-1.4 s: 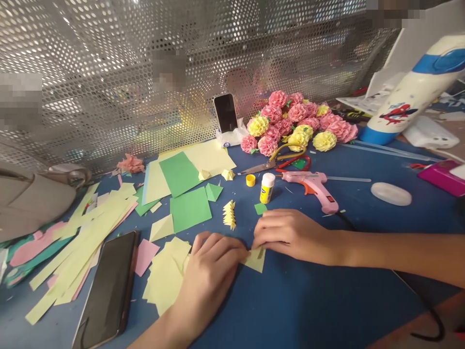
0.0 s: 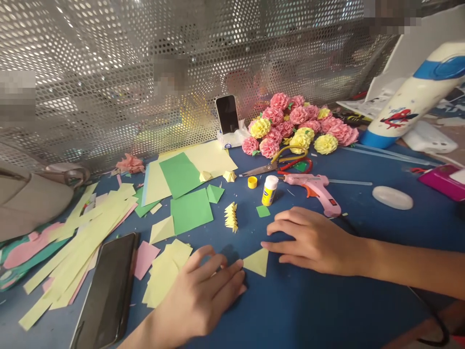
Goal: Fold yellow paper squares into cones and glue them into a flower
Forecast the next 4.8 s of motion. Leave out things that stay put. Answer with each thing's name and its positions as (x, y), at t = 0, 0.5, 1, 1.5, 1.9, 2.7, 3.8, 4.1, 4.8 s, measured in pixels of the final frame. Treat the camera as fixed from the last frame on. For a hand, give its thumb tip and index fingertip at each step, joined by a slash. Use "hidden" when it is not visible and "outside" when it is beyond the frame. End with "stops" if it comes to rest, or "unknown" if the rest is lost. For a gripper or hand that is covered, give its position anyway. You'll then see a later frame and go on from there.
small yellow folding paper: (256, 262) (255, 262) (249, 256) (251, 261) (254, 261) (253, 257) (259, 257) (258, 256) (257, 251)
left hand: (241, 281)/(244, 276) (243, 277)/(247, 267) (254, 286)/(253, 272) (256, 297)/(258, 278) (248, 282)/(253, 267) (255, 303)/(260, 282) (246, 284)/(256, 269) (249, 283)/(256, 266) (255, 295)/(259, 262)
right hand: (278, 259)/(264, 249) (257, 249)/(266, 249) (260, 265)/(262, 256) (261, 271)/(260, 262) (260, 272)/(250, 254) (261, 256)/(257, 262) (261, 251)/(269, 257) (265, 262)/(265, 257) (266, 261)/(267, 254)

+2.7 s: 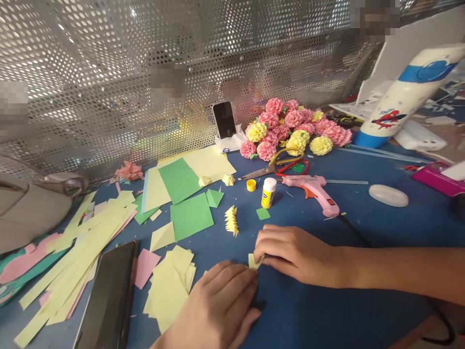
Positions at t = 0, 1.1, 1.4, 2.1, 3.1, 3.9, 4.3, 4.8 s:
left hand: (258, 307)/(263, 285) (249, 288)/(259, 273) (252, 287)/(258, 270) (259, 300)/(261, 265) (255, 299)/(263, 269) (256, 294)/(264, 263) (252, 291)/(264, 266) (252, 286)/(263, 267)
right hand: (263, 259)/(259, 265) (263, 254)/(270, 260) (267, 265)/(267, 260) (268, 264)/(269, 257) (265, 260)/(265, 259) (261, 248)/(267, 252) (260, 248)/(266, 250) (260, 247)/(261, 250)

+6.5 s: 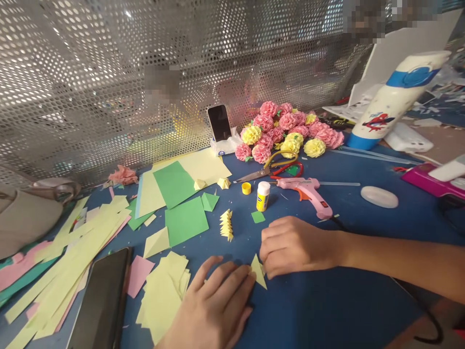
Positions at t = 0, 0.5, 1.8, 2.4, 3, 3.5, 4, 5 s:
small yellow folding paper: (258, 270) (258, 275) (258, 273) (254, 262) (253, 262) (253, 262) (252, 262) (256, 269)
left hand: (251, 302)/(257, 278) (249, 298)/(255, 279) (245, 291)/(252, 275) (247, 299)/(255, 278) (241, 299)/(256, 277) (241, 295)/(256, 275) (243, 293)/(255, 274) (260, 314)/(271, 288)
right hand: (267, 275)/(270, 271) (251, 267)/(258, 264) (266, 271)/(279, 277) (262, 263)/(270, 265) (257, 257)/(259, 261) (252, 256)/(258, 260) (254, 255)/(256, 257) (253, 263)/(260, 263)

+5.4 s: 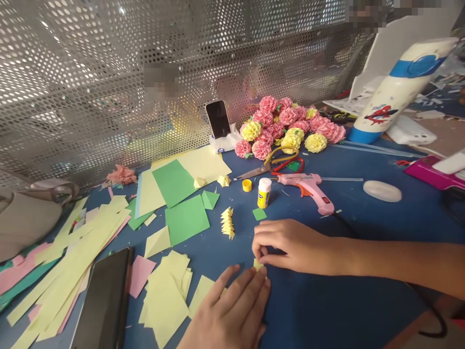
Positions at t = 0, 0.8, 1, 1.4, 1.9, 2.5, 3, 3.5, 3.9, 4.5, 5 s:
yellow glue stick: (264, 193) (264, 193) (264, 193) (264, 193) (264, 193) (264, 193) (264, 193) (264, 193) (264, 193) (259, 198) (260, 248)
left hand: (266, 315)/(272, 284) (264, 315)/(270, 287) (264, 316)/(270, 287) (263, 314)/(271, 287) (262, 314)/(270, 288) (262, 313)/(272, 293) (264, 317)/(271, 293) (263, 317)/(272, 294) (263, 316)/(273, 294) (260, 326)/(278, 293) (260, 328)/(278, 297)
right hand: (262, 256)/(264, 260) (260, 258)/(277, 266) (259, 258)/(274, 265) (262, 260)/(263, 263) (261, 257)/(268, 265) (260, 255)/(263, 261) (261, 262)/(261, 261) (259, 262)/(265, 271) (271, 274)/(269, 275) (260, 208)/(248, 197) (253, 262)/(256, 256)

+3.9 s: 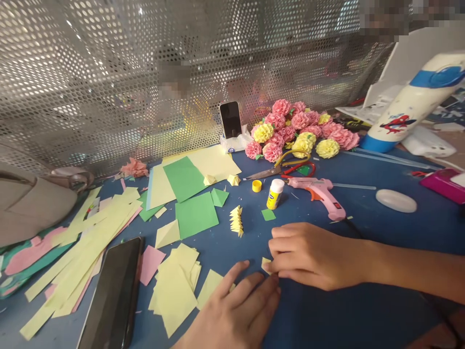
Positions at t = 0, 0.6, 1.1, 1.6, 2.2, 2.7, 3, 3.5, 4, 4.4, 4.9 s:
yellow glue stick: (275, 194) (270, 197) (272, 245) (272, 247) (276, 248) (284, 231) (282, 237) (282, 233) (277, 246) (300, 214) (291, 210)
left hand: (272, 314)/(281, 293) (269, 322)/(287, 292) (269, 324)/(288, 296) (267, 323)/(286, 295) (269, 325)/(287, 295) (269, 322)/(286, 292) (268, 323)/(286, 294) (268, 323)/(285, 293) (267, 323)/(287, 294) (269, 321)/(290, 297) (276, 272)/(263, 255)
right hand: (281, 273)/(279, 274) (272, 208)/(259, 196) (266, 259)/(267, 254) (269, 266)/(270, 261) (274, 261)/(274, 258) (275, 254)/(272, 251) (275, 257)/(273, 254) (273, 259)/(272, 257) (274, 257)/(273, 251) (308, 227)/(310, 209) (292, 225)/(284, 213)

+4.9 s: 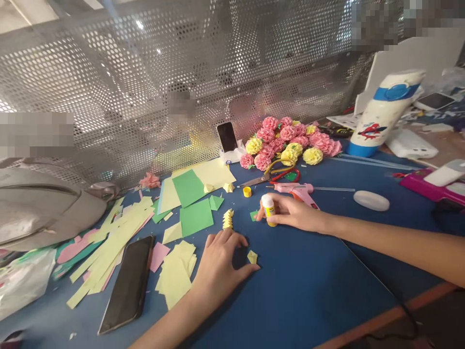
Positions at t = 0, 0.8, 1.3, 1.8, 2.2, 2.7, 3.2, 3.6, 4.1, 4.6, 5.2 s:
small yellow folding paper: (252, 257) (255, 270) (262, 285) (263, 287) (266, 289) (267, 274) (261, 268) (263, 264) (263, 259) (263, 260) (259, 261)
stack of folded yellow paper cones: (228, 219) (228, 219) (228, 219) (228, 219) (229, 221) (234, 226) (240, 236) (245, 242) (248, 248) (245, 242) (244, 240)
left hand: (257, 263)/(247, 249) (250, 267)/(254, 263) (256, 272)/(268, 286) (232, 255)/(237, 239) (227, 234)/(234, 207) (232, 232)/(234, 214) (238, 243)/(235, 238) (244, 250)/(237, 241) (249, 255)/(241, 247) (244, 249)/(240, 243) (241, 247)/(239, 241)
right hand: (266, 221)/(264, 213) (285, 259)/(274, 258) (270, 291)/(265, 282) (268, 297)/(265, 283) (276, 302)/(266, 281) (272, 282)/(269, 270) (266, 277)/(263, 265) (265, 271)/(265, 262) (265, 267)/(263, 260) (266, 270)/(262, 260) (264, 264)/(260, 262)

